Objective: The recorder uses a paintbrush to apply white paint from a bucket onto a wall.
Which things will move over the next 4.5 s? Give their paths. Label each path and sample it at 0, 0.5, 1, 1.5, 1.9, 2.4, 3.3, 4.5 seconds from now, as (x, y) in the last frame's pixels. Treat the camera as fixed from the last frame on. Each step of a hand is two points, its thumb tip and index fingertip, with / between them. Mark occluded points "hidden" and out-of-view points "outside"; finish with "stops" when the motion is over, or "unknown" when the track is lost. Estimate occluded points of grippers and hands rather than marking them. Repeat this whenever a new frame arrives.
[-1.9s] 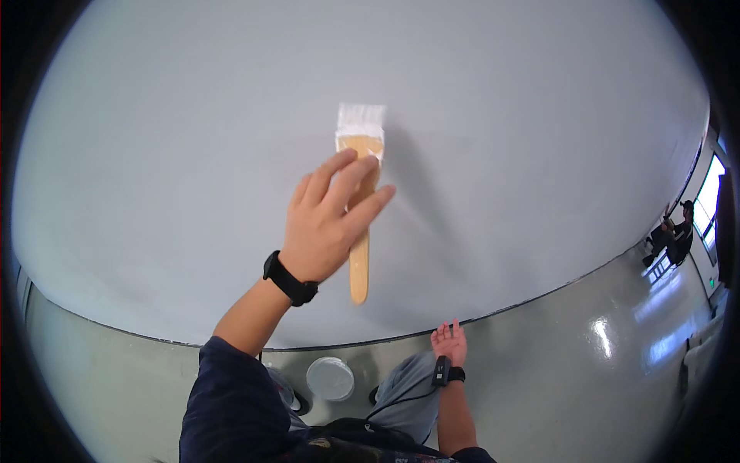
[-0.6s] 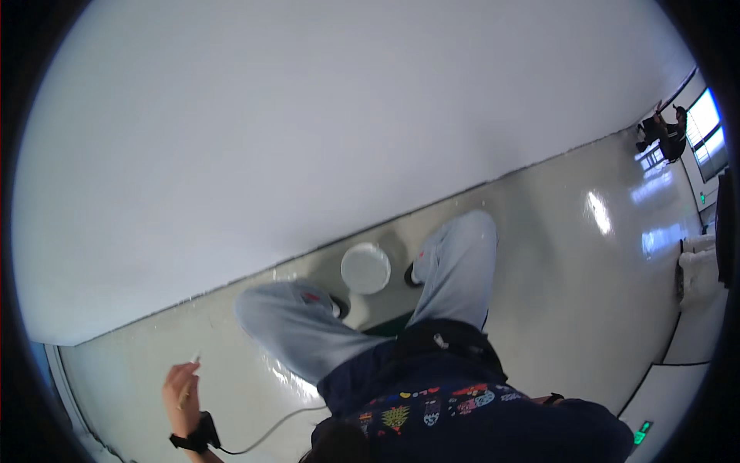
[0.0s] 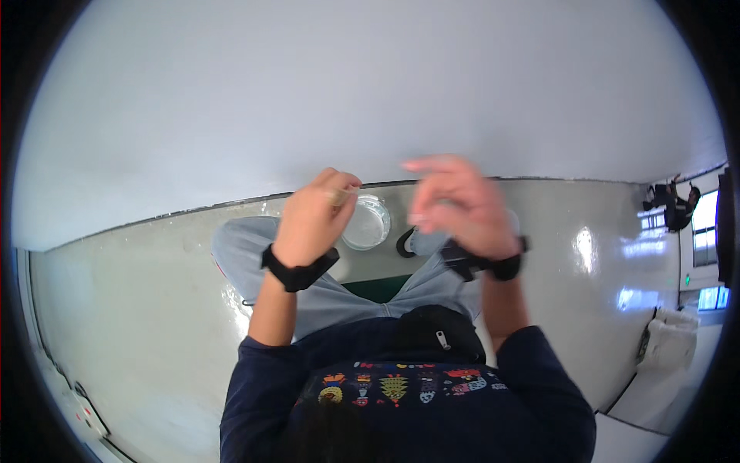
wooden-handled paintbrush: (345, 193) (329, 185) (342, 190) (351, 200) (387, 194) (550, 208) (388, 182) (371, 213)
left hand: (350, 192)/(355, 183) (343, 178)/(344, 172) (346, 186)/(348, 179) (352, 193)/(355, 187) (381, 209)/(377, 200) (457, 263)/(460, 243) (412, 248)/(413, 253) (303, 170)/(306, 167)
right hand: (437, 213)/(419, 176) (365, 232)/(364, 217) (346, 245)/(341, 244) (371, 215)/(370, 194) (397, 178)/(393, 184) (581, 184)/(571, 189) (407, 189)/(401, 183) (378, 210)/(374, 214)

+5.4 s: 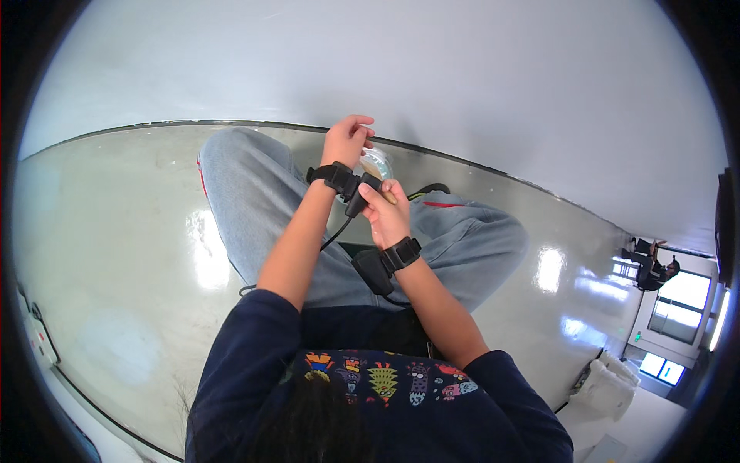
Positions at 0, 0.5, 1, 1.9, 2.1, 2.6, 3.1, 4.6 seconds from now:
wooden-handled paintbrush: (382, 186) (373, 181) (382, 180) (367, 173) (367, 173) (365, 171) (368, 182) (369, 180)
left hand: (363, 126)/(370, 118) (354, 122)/(359, 115) (331, 78)/(334, 69) (311, 73)/(314, 62) (315, 71)/(317, 61) (315, 71)/(318, 59) (317, 69)/(320, 59) (332, 72)/(336, 62)
right hand: (368, 184)/(384, 185) (366, 177)/(371, 183) (385, 180)/(384, 185) (369, 178)/(370, 176) (369, 177)/(370, 175) (369, 173)/(370, 173) (371, 177)/(370, 175) (377, 175)/(377, 178)

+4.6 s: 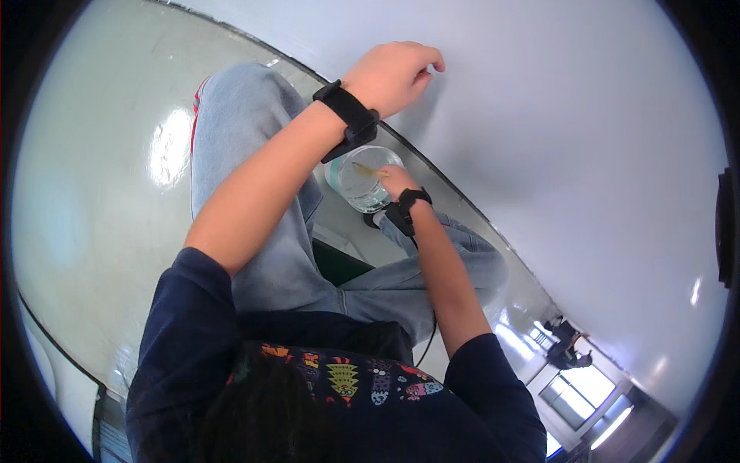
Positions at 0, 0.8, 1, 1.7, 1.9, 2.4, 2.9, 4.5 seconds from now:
wooden-handled paintbrush: (373, 172) (392, 206) (389, 203) (493, 210) (549, 213) (548, 171) (590, 224) (565, 182)
left hand: (430, 69)/(442, 61) (268, 105)/(280, 90) (264, 97)/(273, 81) (225, 86)/(233, 71) (230, 84)/(238, 71) (228, 89)/(235, 78) (227, 87)/(236, 74) (255, 83)/(251, 101)
right hand: (384, 173)/(382, 174) (406, 232)/(404, 227) (408, 232)/(405, 227) (485, 240)/(478, 223) (527, 245)/(531, 223) (520, 201)/(519, 194) (561, 242)/(560, 235) (541, 213)/(538, 209)

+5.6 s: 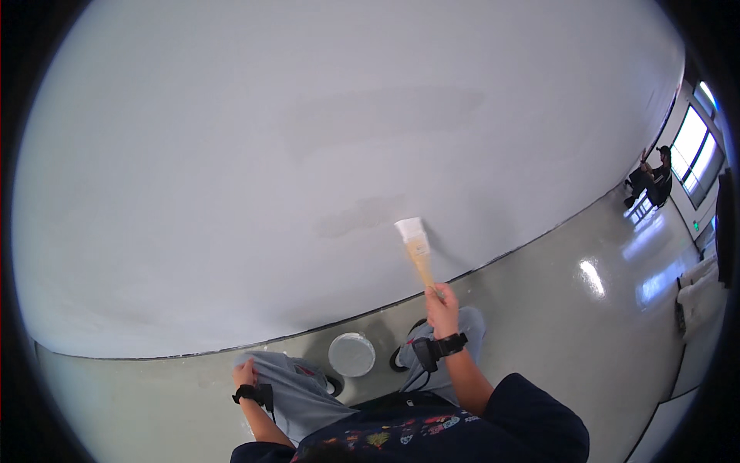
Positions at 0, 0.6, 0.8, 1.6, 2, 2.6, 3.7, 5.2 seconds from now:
wooden-handled paintbrush: (421, 263) (441, 238) (438, 243) (463, 224) (476, 258) (503, 240) (448, 240) (418, 247)
right hand: (426, 283)/(429, 284) (445, 270)/(446, 272) (445, 266)/(446, 269) (478, 252)/(478, 243) (495, 268)/(496, 265) (531, 263)/(529, 256) (470, 261)/(469, 257) (434, 269)/(434, 267)

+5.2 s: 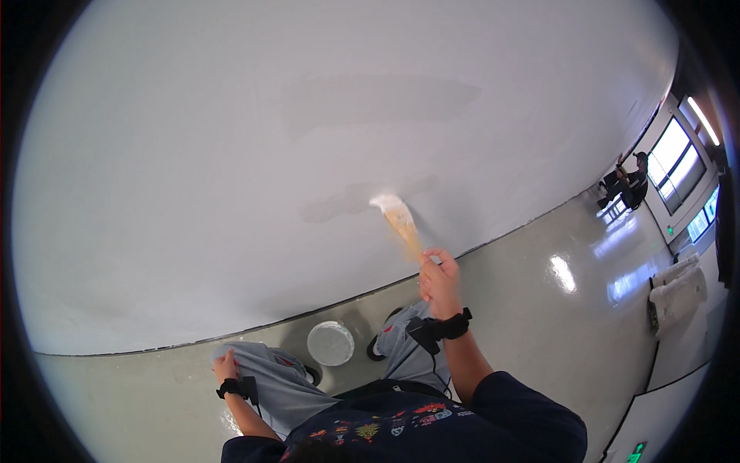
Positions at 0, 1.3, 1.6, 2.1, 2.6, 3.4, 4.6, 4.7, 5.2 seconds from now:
wooden-handled paintbrush: (408, 233) (357, 241) (411, 233) (417, 225) (327, 260) (311, 275) (440, 224) (457, 223) (301, 281)
right hand: (424, 254)/(424, 252) (383, 272)/(386, 264) (417, 266)/(423, 258) (430, 252)/(432, 248) (353, 286)/(358, 278) (350, 293)/(353, 284) (449, 252)/(452, 248) (458, 248)/(463, 243) (338, 298)/(342, 291)

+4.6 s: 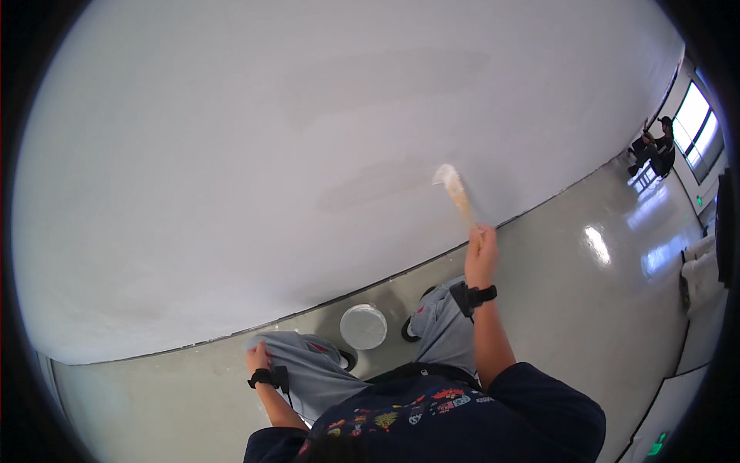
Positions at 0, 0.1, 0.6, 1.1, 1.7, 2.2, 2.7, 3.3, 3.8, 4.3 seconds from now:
wooden-handled paintbrush: (461, 201) (479, 199) (321, 271) (466, 199) (410, 223) (456, 205) (405, 246) (352, 172) (338, 227) (364, 201)
right hand: (473, 230)/(476, 225) (482, 226)/(487, 220) (360, 285)/(363, 278) (478, 225)/(482, 222) (432, 249)/(434, 245) (459, 228)/(464, 225) (441, 240)/(436, 241) (378, 211)/(389, 197) (359, 252)/(363, 246) (390, 228)/(390, 219)

